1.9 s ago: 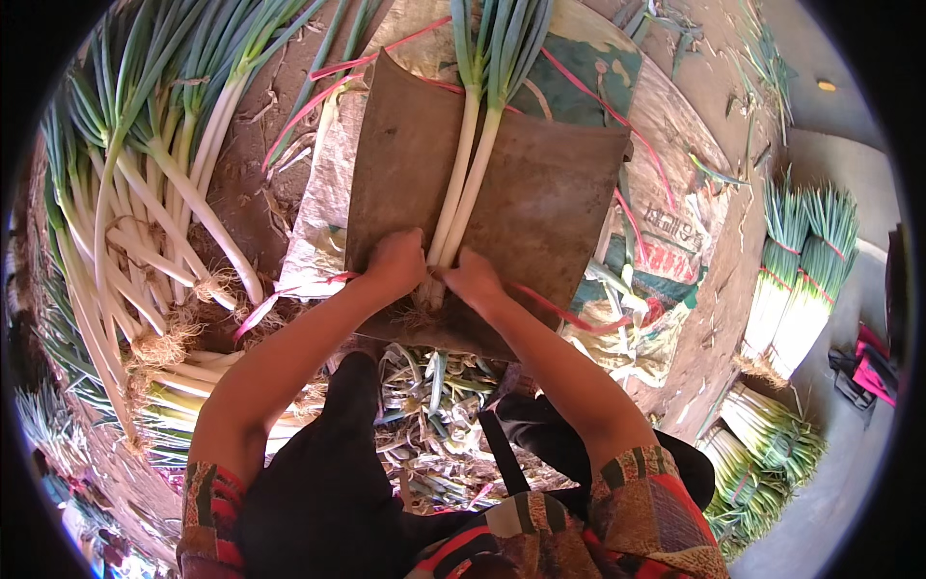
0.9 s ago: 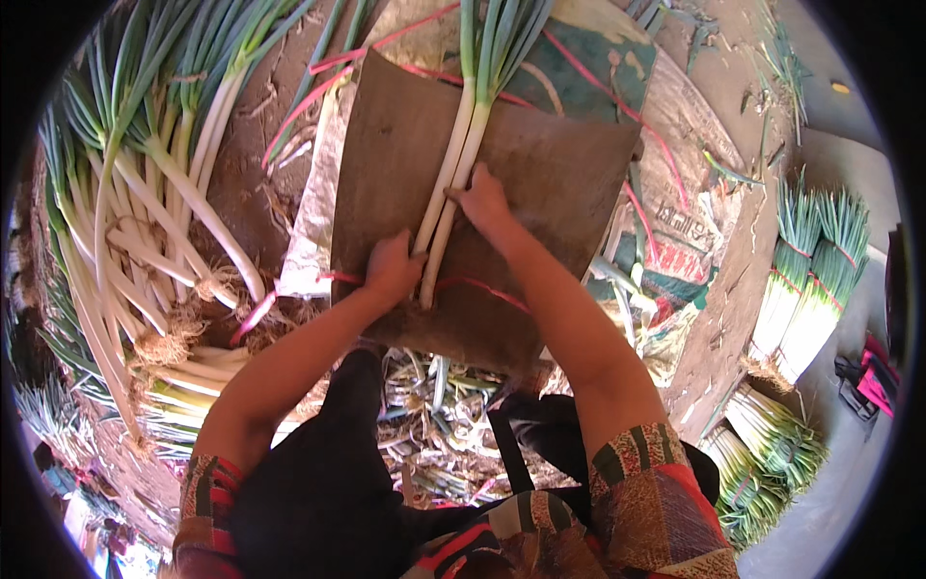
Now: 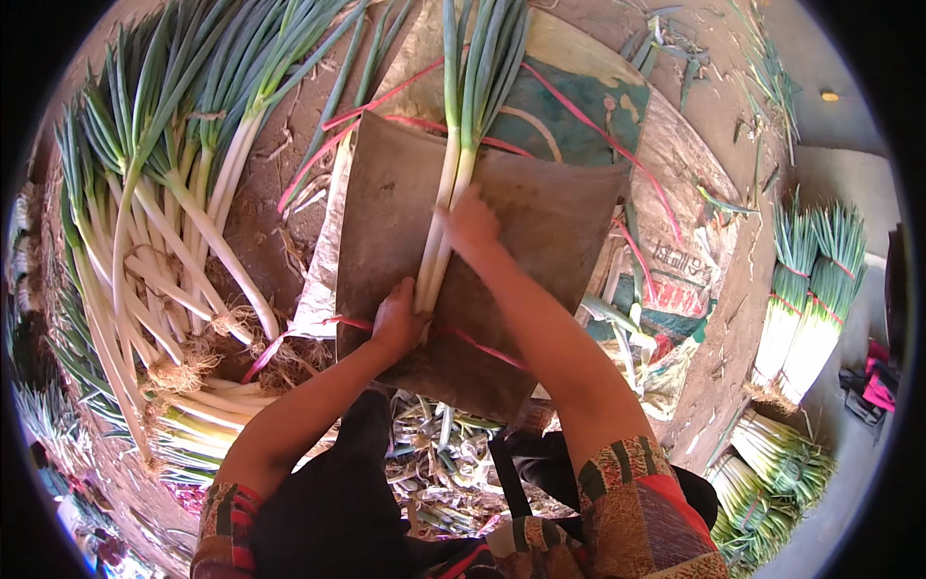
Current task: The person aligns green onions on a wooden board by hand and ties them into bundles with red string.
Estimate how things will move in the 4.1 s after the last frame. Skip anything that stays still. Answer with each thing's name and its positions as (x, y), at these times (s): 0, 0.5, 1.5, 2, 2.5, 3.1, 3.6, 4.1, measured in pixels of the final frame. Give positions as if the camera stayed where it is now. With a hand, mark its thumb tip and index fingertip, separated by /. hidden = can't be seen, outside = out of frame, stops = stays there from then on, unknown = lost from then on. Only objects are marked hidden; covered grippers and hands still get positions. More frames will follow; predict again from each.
green onion with a long white stalk: (466, 164) (466, 149) (450, 156) stops
green onion with a long white stalk: hidden hidden hidden hidden hidden (164, 453) (179, 466) (166, 497)
green onion with a long white stalk: hidden hidden hidden hidden hidden (149, 466) (139, 514) (150, 532)
left hand: (427, 314)/(411, 284) (427, 314)/(410, 292) (431, 312)/(407, 287) (337, 379)/(329, 368) (251, 421)/(249, 430) (171, 461)/(173, 458) (169, 485)/(178, 480) (151, 503)/(155, 495)
right hand: (430, 210)/(471, 199) (439, 146)/(478, 130) (441, 187)/(449, 170) (361, 234)/(361, 223) (429, 411)/(430, 405) (164, 561)/(162, 532) (219, 551)/(216, 531) outside

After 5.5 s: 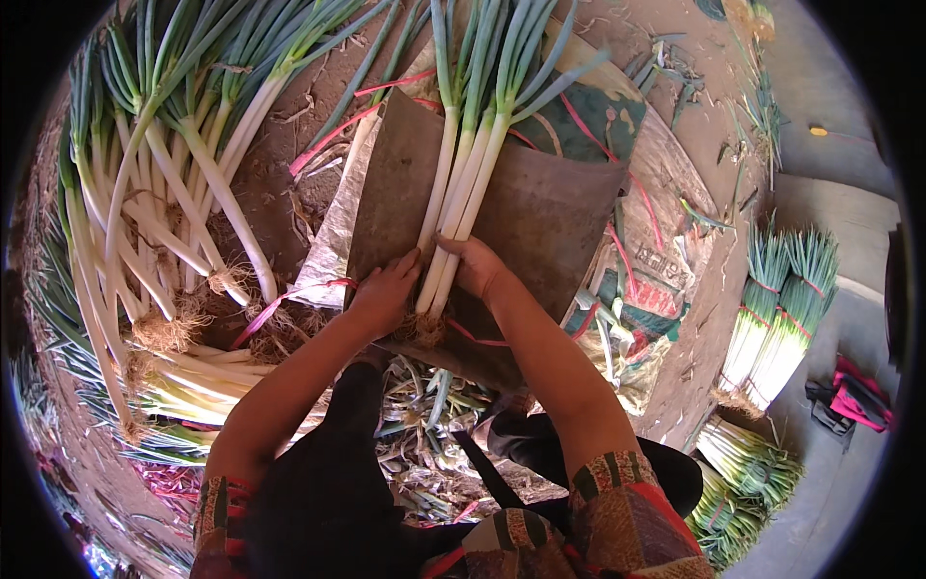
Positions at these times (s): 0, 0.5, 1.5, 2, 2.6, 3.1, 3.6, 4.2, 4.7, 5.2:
left hand: (398, 303)/(419, 263) (406, 297)/(424, 262) (417, 315)/(440, 291) (412, 308)/(432, 282) (402, 312)/(428, 281) (403, 305)/(424, 281) (407, 303)/(426, 281) (413, 313)/(434, 298) (410, 313)/(433, 297) (405, 314)/(430, 297)
right hand: (439, 237)/(434, 234) (454, 257)/(463, 240) (458, 253)/(480, 245) (472, 182)/(487, 178) (466, 183)/(495, 154) (473, 174)/(477, 173) (469, 178)/(483, 183) (474, 184)/(478, 185) (484, 177)/(491, 164) (470, 173)/(479, 169)

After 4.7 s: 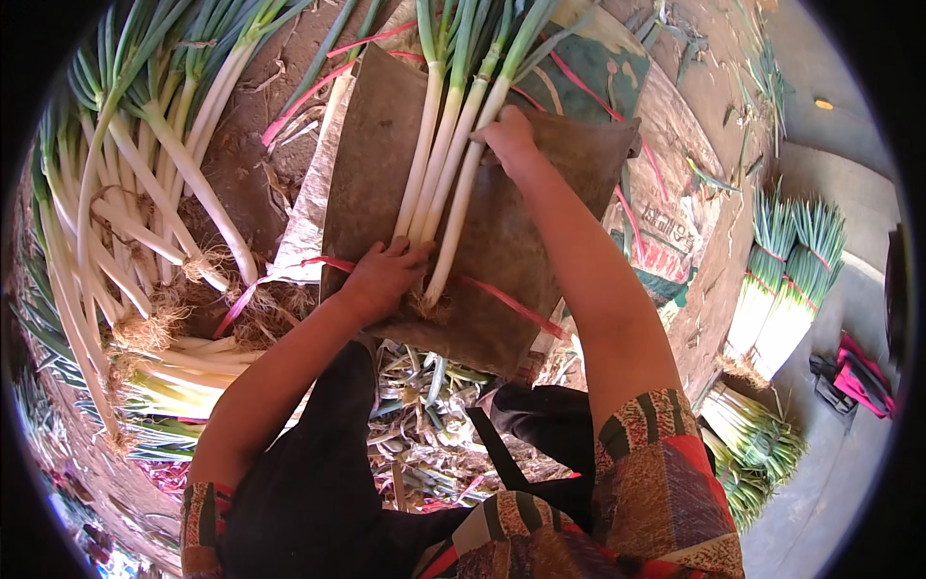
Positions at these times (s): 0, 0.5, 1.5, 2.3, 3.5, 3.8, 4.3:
green onion with a long white stalk: (496, 96) (484, 101) (493, 105) (476, 90) (475, 102) stops
left hand: (400, 285)/(425, 266) (395, 287)/(421, 266) (409, 289)/(430, 278) (403, 292)/(431, 279) (258, 452)/(252, 447) (253, 421)/(259, 448) (230, 426)/(232, 423)
right hand: (475, 135)/(483, 121) (459, 131)/(469, 127) (458, 132)/(486, 128) (433, 107)/(485, 78) (439, 148)/(483, 108) (438, 162)/(452, 145) (379, 257)/(381, 241)

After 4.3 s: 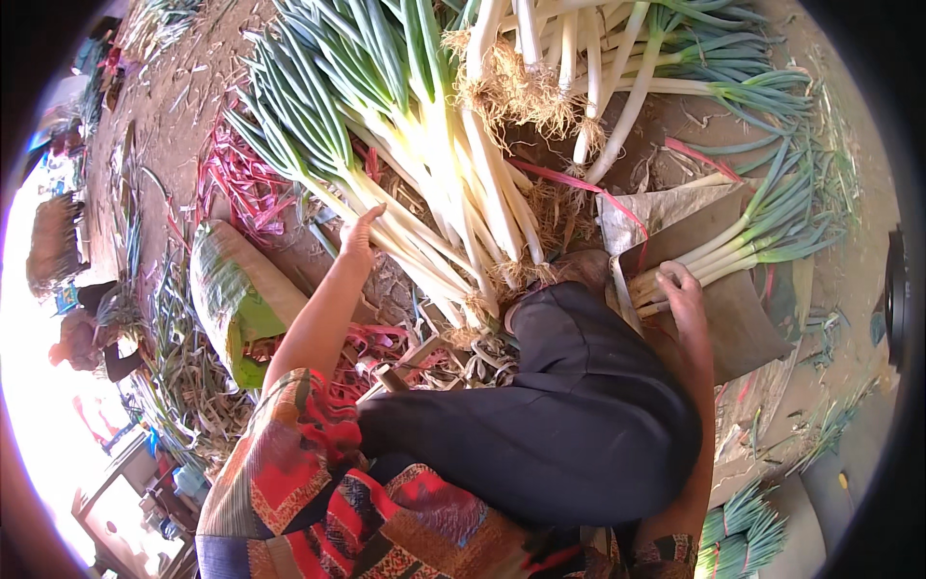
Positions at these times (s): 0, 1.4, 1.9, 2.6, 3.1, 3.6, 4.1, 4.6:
green onion with a curved white stalk: (365, 191) (289, 122) (670, 71) (861, 226) (758, 290) (749, 286) (749, 282) (749, 277)
left hand: (382, 209)/(373, 207) (353, 73)/(398, 67) (634, 55)/(635, 68) (786, 244)/(792, 235) (626, 300)/(647, 306) (627, 301)/(646, 307) (623, 305)/(638, 314) (622, 304)/(638, 314)
right hand: (660, 273)/(661, 266) (585, 264)/(607, 240) (697, 288)/(707, 268) (769, 301)/(771, 294) (695, 302)/(693, 306) (672, 295)/(681, 303) (722, 268)/(731, 286) (742, 265)/(740, 275)

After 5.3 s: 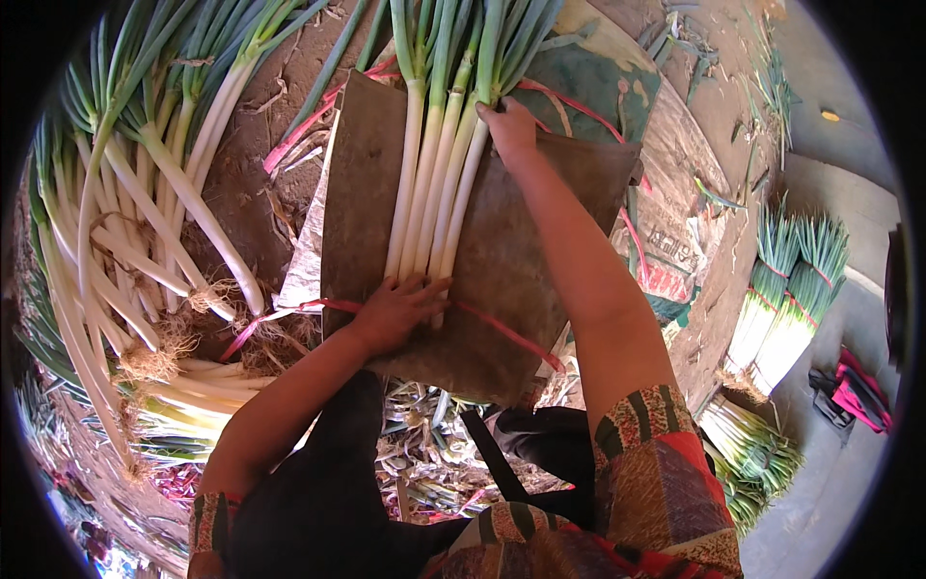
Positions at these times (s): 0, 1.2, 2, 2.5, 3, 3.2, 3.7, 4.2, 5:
green onion with a curved white stalk: (483, 119) (478, 139) stops
green onion with a long white stalk: hidden hidden hidden (224, 446) (199, 451) (161, 500) (122, 565) (144, 568) (142, 559)
green onion with a long white stalk: hidden hidden hidden hidden (206, 447) (166, 491) (155, 500) (153, 536) (145, 535)
left hand: (412, 321)/(441, 304) (410, 317)/(441, 300) (430, 316)/(444, 293) (269, 448)/(269, 445) (185, 436)/(187, 426) (145, 489)/(140, 478) (144, 502)/(132, 465) (121, 507)/(116, 490) (126, 543)/(119, 535)
right hand: (476, 103)/(488, 106) (433, 184)/(486, 151) (459, 182)/(497, 157) (429, 255)/(423, 244) (408, 356)/(401, 340) (214, 526)/(213, 491) (204, 577)/(209, 555) outside/(188, 537) unknown

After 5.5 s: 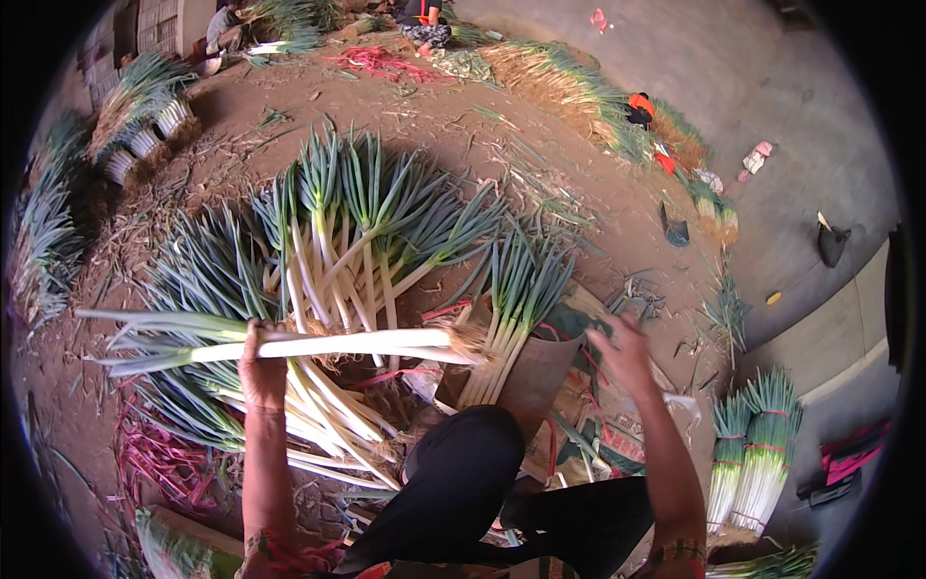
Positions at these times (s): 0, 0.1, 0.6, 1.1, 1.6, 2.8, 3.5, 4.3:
green onion with a long white stalk: (282, 337) (303, 331) (366, 283) (441, 295) (570, 267) (540, 348) (546, 336) (540, 344)
green onion with a long white stalk: (249, 350) (287, 344) (338, 293) (417, 296) (562, 267) (534, 346) (539, 336) (533, 344)
left hand: (255, 332)/(259, 323) (274, 322)/(276, 311) (341, 276)/(345, 257) (447, 296)/(442, 292) (495, 398)/(504, 386) (476, 422)/(490, 417) (475, 420)/(490, 415) (475, 421)/(484, 420)
right hand: (599, 341)/(607, 329) (519, 343)/(517, 332) (485, 374)/(475, 371) (470, 391)/(488, 365) (536, 329)/(554, 327) (503, 406)/(522, 397) (516, 384)/(538, 369) (502, 402)/(528, 385)

